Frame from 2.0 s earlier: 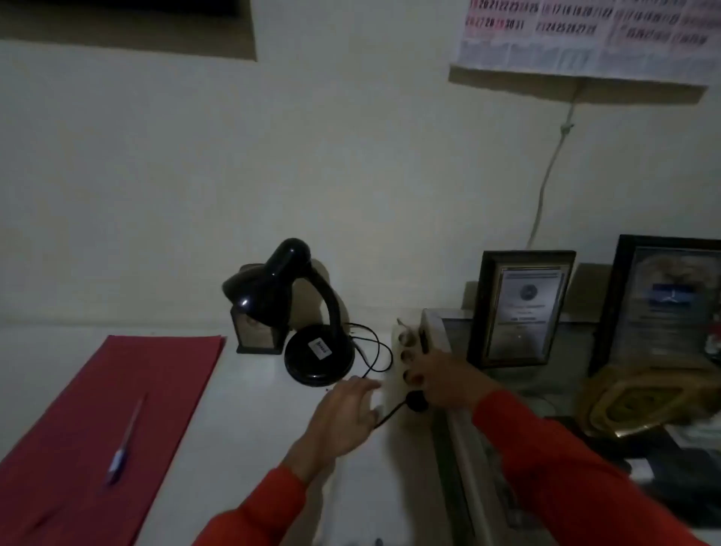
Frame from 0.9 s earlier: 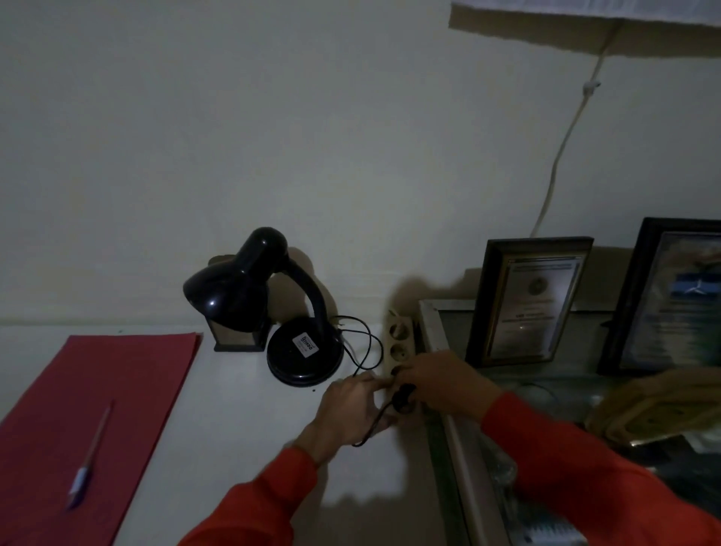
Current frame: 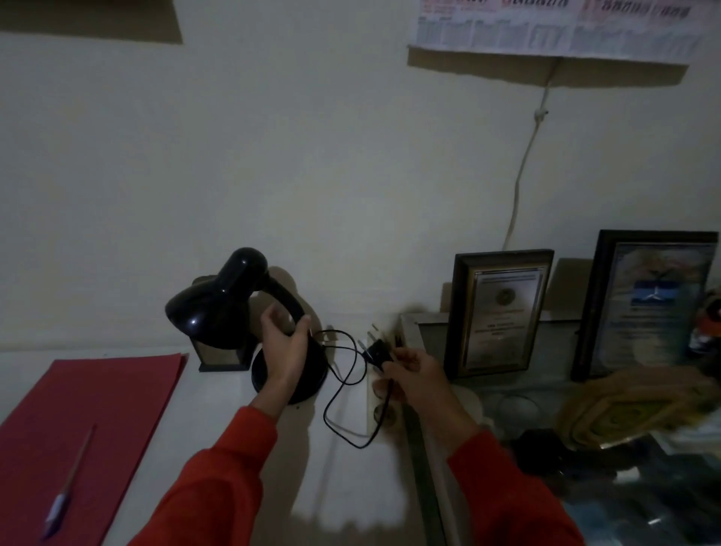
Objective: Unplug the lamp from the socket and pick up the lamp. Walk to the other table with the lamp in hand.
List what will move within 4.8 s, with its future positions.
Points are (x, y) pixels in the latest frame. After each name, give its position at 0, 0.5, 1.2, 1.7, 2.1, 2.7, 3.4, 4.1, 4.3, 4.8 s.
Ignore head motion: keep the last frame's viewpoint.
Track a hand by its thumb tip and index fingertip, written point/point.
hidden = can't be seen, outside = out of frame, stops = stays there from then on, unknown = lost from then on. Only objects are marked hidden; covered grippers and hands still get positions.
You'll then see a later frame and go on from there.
black desk lamp: (268, 321) (269, 321) (223, 359) (187, 458) outside hidden hidden hidden hidden hidden
black two-pin plug with cord: (379, 353) (387, 341) (381, 316) (476, 379) hidden hidden hidden hidden hidden hidden
left hand: (306, 317)/(282, 305) (256, 269)/(280, 267) (150, 289)/(238, 306) (68, 352)/(221, 418) outside unknown
right hand: (383, 366)/(388, 356) (388, 352)/(377, 347) (385, 326)/(371, 324) (477, 383)/(458, 393) outside unknown

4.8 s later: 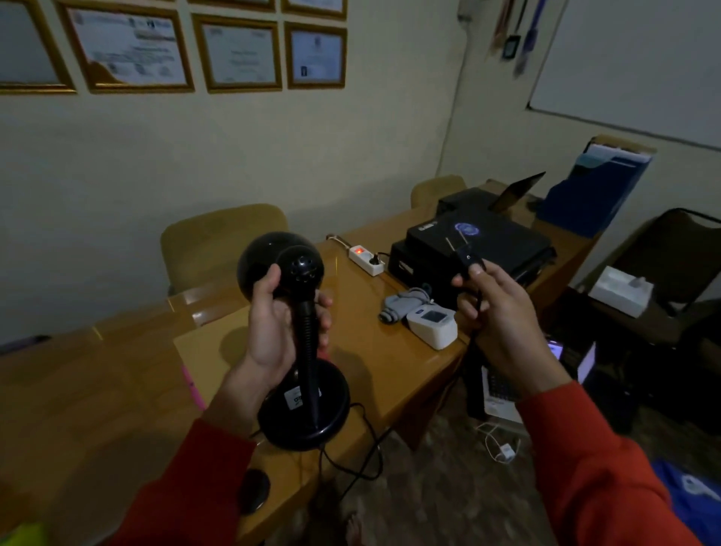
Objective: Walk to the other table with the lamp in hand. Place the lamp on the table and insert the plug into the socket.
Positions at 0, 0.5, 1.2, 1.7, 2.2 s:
black desk lamp: (302, 338) (358, 240) (374, 252) (361, 284) (362, 277)
black two-pin plug with cord: (466, 260) (440, 194) (433, 190) (429, 196) (422, 191)
left hand: (279, 266)/(334, 301) (346, 219)/(369, 241) (374, 230)/(376, 240) (347, 261)/(365, 261) (378, 265)/(375, 275)
right hand: (468, 264)/(457, 259) (443, 198)/(436, 197) (438, 193)/(428, 192) (433, 198)/(427, 197) (425, 194)/(421, 190)

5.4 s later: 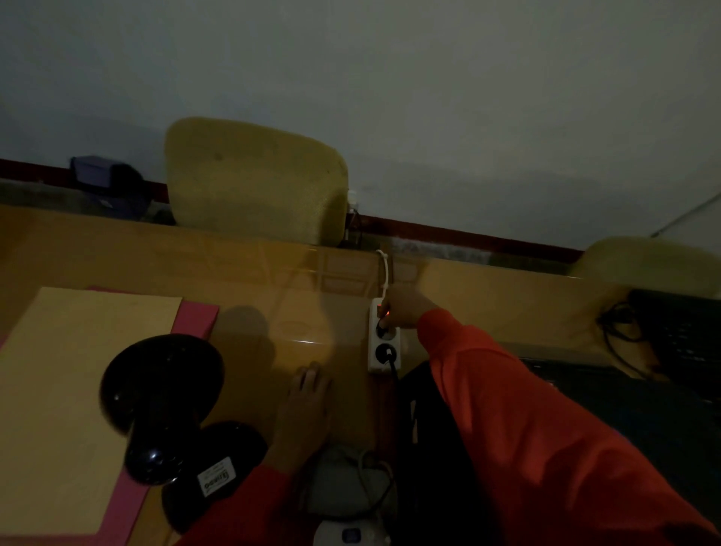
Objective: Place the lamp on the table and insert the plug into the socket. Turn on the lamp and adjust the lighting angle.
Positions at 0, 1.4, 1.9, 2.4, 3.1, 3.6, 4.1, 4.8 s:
black desk lamp: (175, 433) (221, 404) (245, 404) (275, 473) (277, 473) (257, 509) (260, 501) (260, 503)
black two-pin plug with cord: (385, 326) (379, 349) stops
left hand: (328, 406)/(330, 375) outside outside/(187, 516) outside outside outside outside outside
right hand: (381, 324)/(383, 317) (222, 523)/(226, 474) (200, 529)/(206, 503) outside outside outside outside outside

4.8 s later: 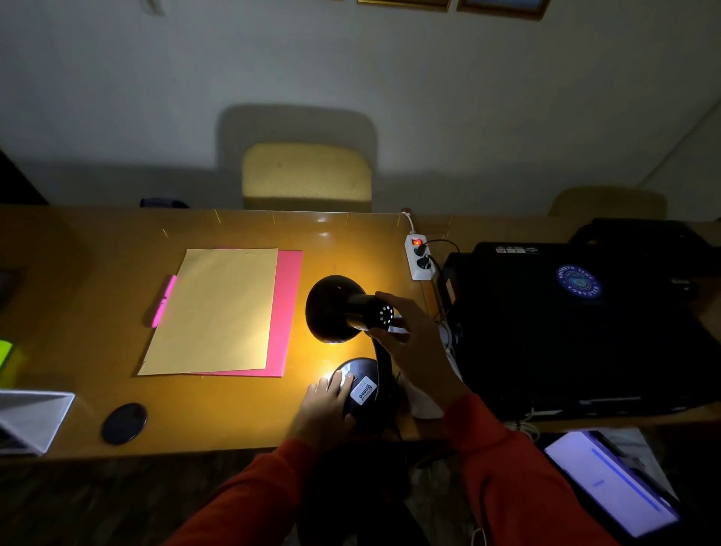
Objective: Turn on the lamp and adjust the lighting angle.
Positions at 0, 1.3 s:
left hand: (346, 445)/(343, 401) (350, 403)/(353, 387)

